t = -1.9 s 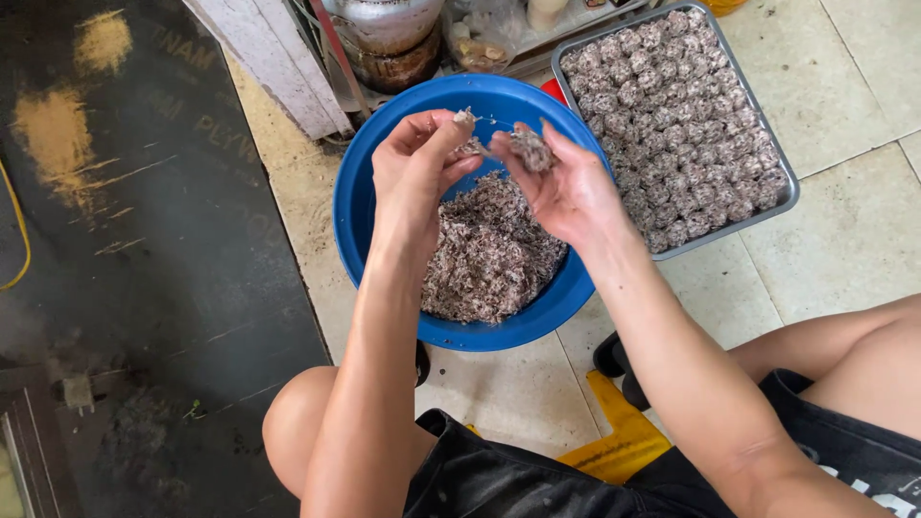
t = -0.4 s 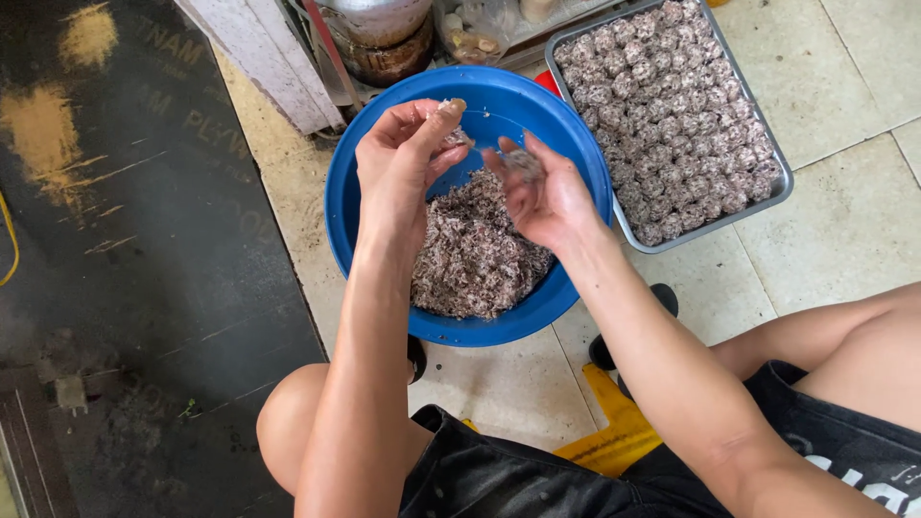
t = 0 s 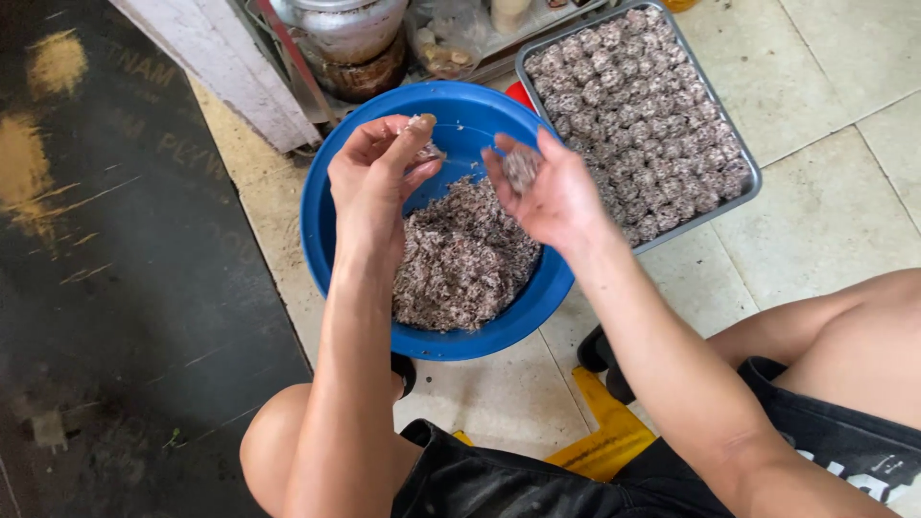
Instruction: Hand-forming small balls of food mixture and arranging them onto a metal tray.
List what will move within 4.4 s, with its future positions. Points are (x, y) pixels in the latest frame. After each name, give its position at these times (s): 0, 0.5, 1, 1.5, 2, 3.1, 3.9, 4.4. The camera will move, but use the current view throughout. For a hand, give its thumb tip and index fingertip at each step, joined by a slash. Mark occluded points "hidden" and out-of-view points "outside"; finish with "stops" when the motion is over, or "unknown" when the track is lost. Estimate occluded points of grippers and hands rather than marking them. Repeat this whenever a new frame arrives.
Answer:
speckled meat ball: (520, 168) (616, 118) hidden hidden hidden hidden hidden hidden
lump of speckled meat mixture: (423, 145) (431, 146) (414, 154) (343, 196) (358, 204) (457, 221) (448, 181) (435, 182)
left hand: (420, 122)/(411, 126) (427, 124)/(418, 126) (407, 117)/(402, 126) (322, 124)/(352, 137) (329, 126)/(359, 138) (419, 155)/(454, 163) (418, 145)/(447, 141) (407, 141)/(448, 149)
right hand: (540, 123)/(500, 138) (627, 87)/(608, 103) (591, 96)/(592, 87) (400, 280)/(421, 238) (435, 304)/(424, 265) (396, 166)/(440, 174) (467, 106)/(450, 138) (507, 90)/(510, 127)

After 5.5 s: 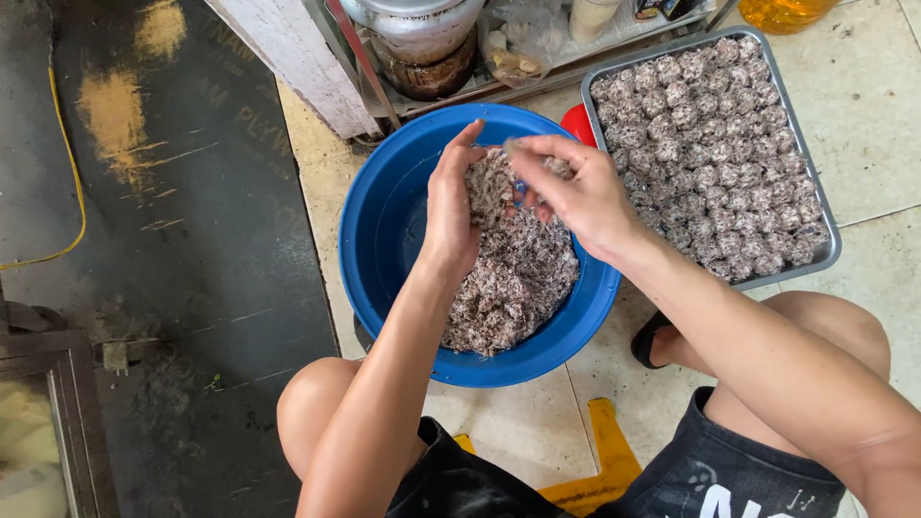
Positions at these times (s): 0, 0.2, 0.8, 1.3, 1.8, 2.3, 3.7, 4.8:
lump of speckled meat mixture: (489, 187) (490, 187) (463, 175) (453, 171) (459, 171) (489, 170) (540, 216) (497, 188)
speckled meat ball: (555, 170) (554, 171) (561, 189) (534, 185) (548, 199) (726, 90) hidden hidden
left hand: (469, 147)/(485, 120) (465, 147)/(486, 124) (442, 142)/(474, 125) (423, 137)/(457, 122) (434, 133)/(468, 121) (475, 132)/(510, 126) (515, 142)/(552, 198) (469, 138)/(524, 162)
right hand: (522, 152)/(520, 168) (508, 174)/(505, 162) (538, 151)/(522, 150) (540, 152)/(519, 163) (556, 150)/(538, 173) (729, 50)/(713, 80) (525, 158)/(542, 185) (583, 110)/(603, 145)

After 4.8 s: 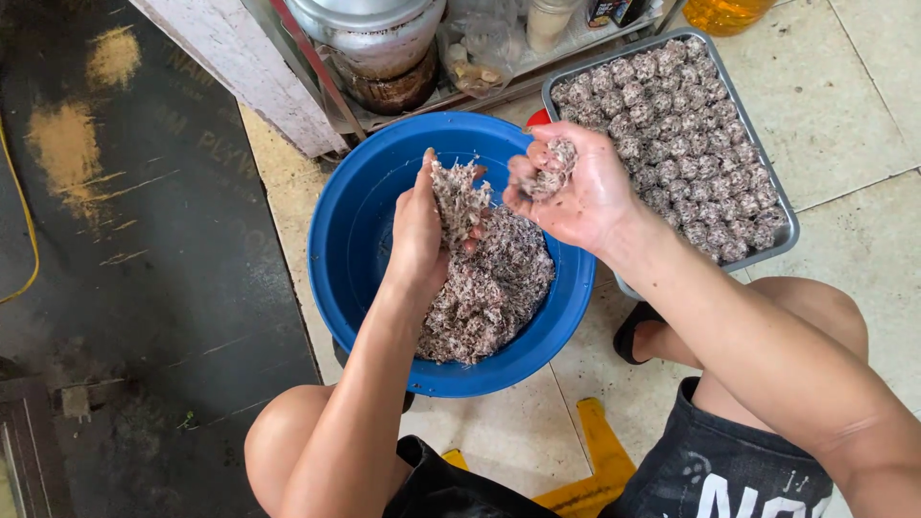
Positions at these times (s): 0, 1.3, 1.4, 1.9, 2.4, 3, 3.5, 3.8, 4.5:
lump of speckled meat mixture: (459, 201) (439, 203) (427, 197) (433, 174) (450, 203) (455, 210) (449, 208) (438, 204) (420, 189)
speckled meat ball: (550, 168) (514, 196) (532, 184) (516, 175) (522, 186) (533, 173) (533, 190) (535, 204) (474, 219)
left hand: (426, 154)/(484, 174) (422, 158)/(482, 167) (407, 154)/(476, 156) (396, 155)/(438, 142) (397, 146)/(460, 167) (403, 146)/(468, 174) (401, 143)/(463, 170) (391, 141)/(451, 164) (365, 143)/(433, 145)
right hand: (535, 120)/(557, 154) (493, 160)/(480, 167) (509, 144)/(497, 159) (518, 140)/(496, 151) (487, 158)/(485, 183) (512, 138)/(504, 149) (499, 155)/(488, 153) (515, 140)/(522, 181) (479, 165)/(466, 192)

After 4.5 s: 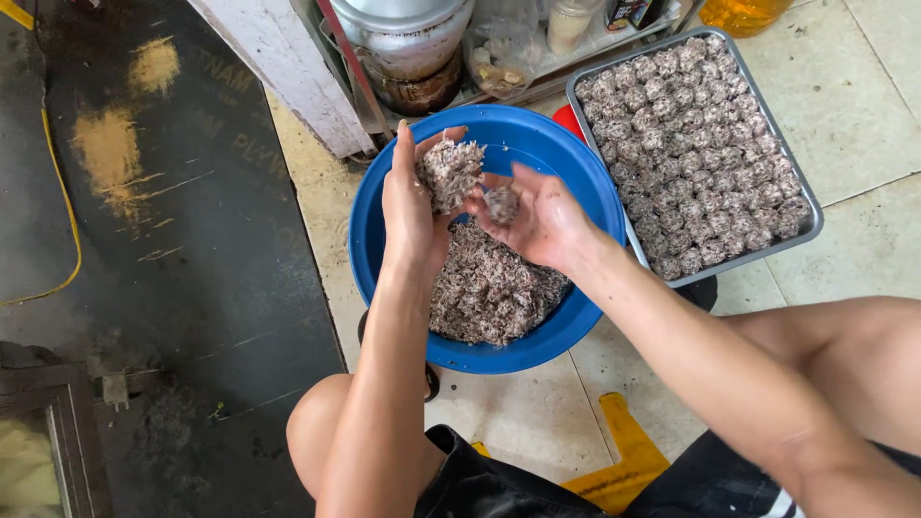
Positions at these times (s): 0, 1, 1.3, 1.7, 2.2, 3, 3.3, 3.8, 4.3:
lump of speckled meat mixture: (449, 173) (467, 154) (478, 156) (474, 165) (468, 224) (441, 208) (429, 194) (418, 189) (420, 189)
speckled meat ball: (499, 203) (703, 68) (686, 59) hidden hidden hidden hidden hidden hidden
speckled meat ball: hidden hidden hidden hidden hidden (513, 162) (516, 190) (486, 200) (489, 206)
left hand: (400, 128)/(461, 132) (447, 115)/(499, 129) (459, 109)/(492, 133) (448, 129)/(476, 140) (401, 154)/(486, 178) (353, 146)/(464, 172) (346, 132)/(454, 154) (341, 131)/(448, 146) (343, 129)/(447, 143)
right hand: (505, 150)/(492, 177) (717, 38)/(699, 62) (688, 55)/(684, 50) (612, 92)/(609, 75) (431, 173)/(454, 182) (538, 94)/(482, 140) (509, 151)/(504, 172) (499, 170)/(474, 174) (512, 166)/(481, 182)

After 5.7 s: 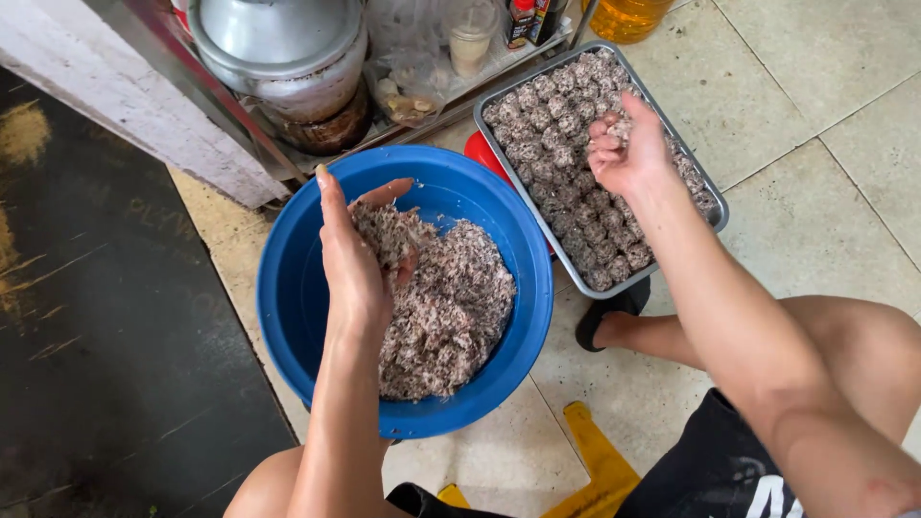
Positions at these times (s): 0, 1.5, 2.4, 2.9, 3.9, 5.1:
lump of speckled meat mixture: (389, 237) (424, 260) (354, 229) (352, 231) (352, 232) (395, 207)
speckled meat ball: hidden hidden (449, 242) (448, 247) (459, 251) (607, 91)
left hand: (316, 175)/(411, 187) (379, 213)/(440, 240) (319, 203)/(359, 196) (319, 203)/(359, 194) (321, 201)/(363, 194) (371, 185)/(398, 186)
right hand: (618, 96)/(606, 113) (374, 203)/(400, 239) (434, 210)/(426, 214) (460, 190)/(434, 222) (460, 206)/(446, 237) (598, 96)/(603, 76)

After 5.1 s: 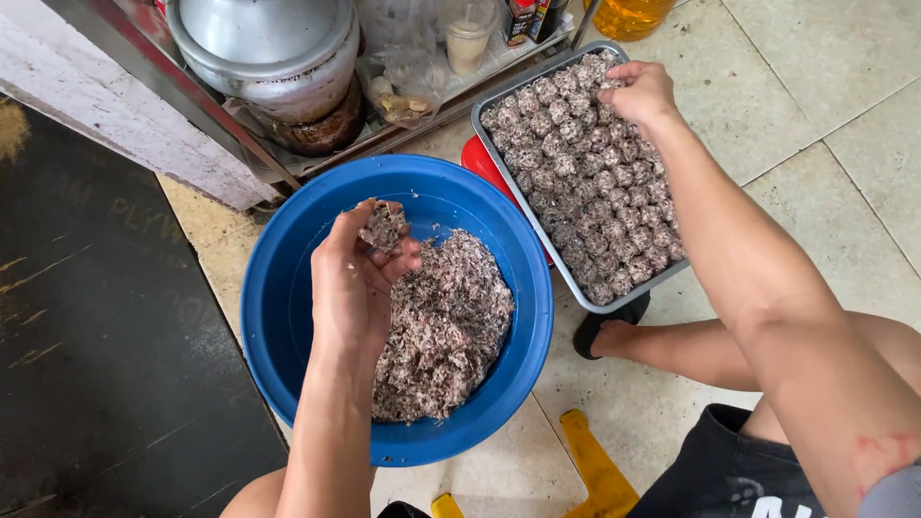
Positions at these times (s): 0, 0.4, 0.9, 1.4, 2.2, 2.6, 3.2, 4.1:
lump of speckled meat mixture: (383, 226) (395, 223) (433, 226) (440, 226) (413, 232) (386, 272) (404, 258) (431, 274)
left hand: (356, 204)/(386, 203) (340, 200)/(399, 193) (228, 227)/(308, 187) (187, 257)/(280, 204) (204, 250)/(291, 205) (309, 233)/(342, 220) (357, 265)/(359, 242) (305, 242)/(324, 226)
right hand: (601, 96)/(606, 74) (607, 68)/(604, 62) (423, 180)/(403, 204) (435, 242)/(431, 225) (410, 224)/(394, 217) (381, 237)/(357, 250) (375, 294)/(366, 254) (420, 219)/(423, 254)

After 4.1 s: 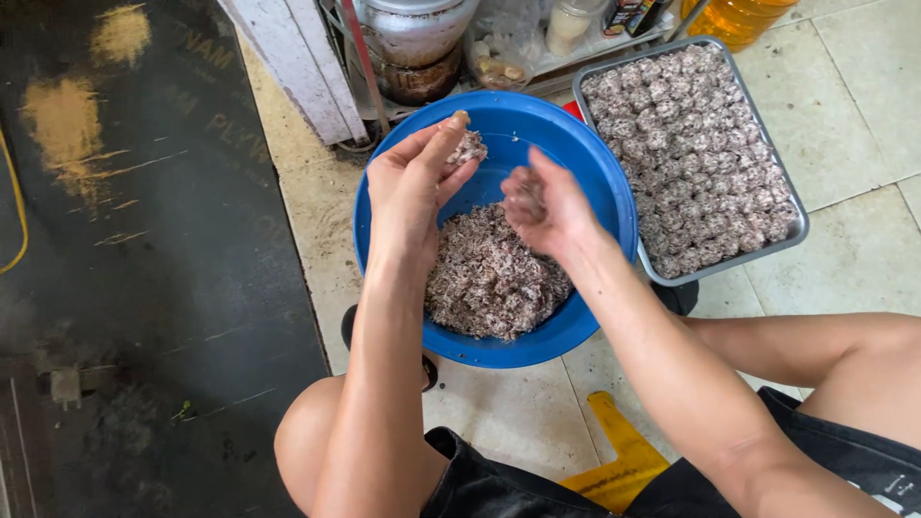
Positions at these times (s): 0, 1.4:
lump of speckled meat mixture: (530, 199) (547, 169)
small pinch of meat mixture: (466, 148) (491, 161)
left hand: (456, 126)/(462, 124) (495, 170)/(487, 137)
right hand: (531, 146)/(528, 177) (519, 148)/(502, 148)

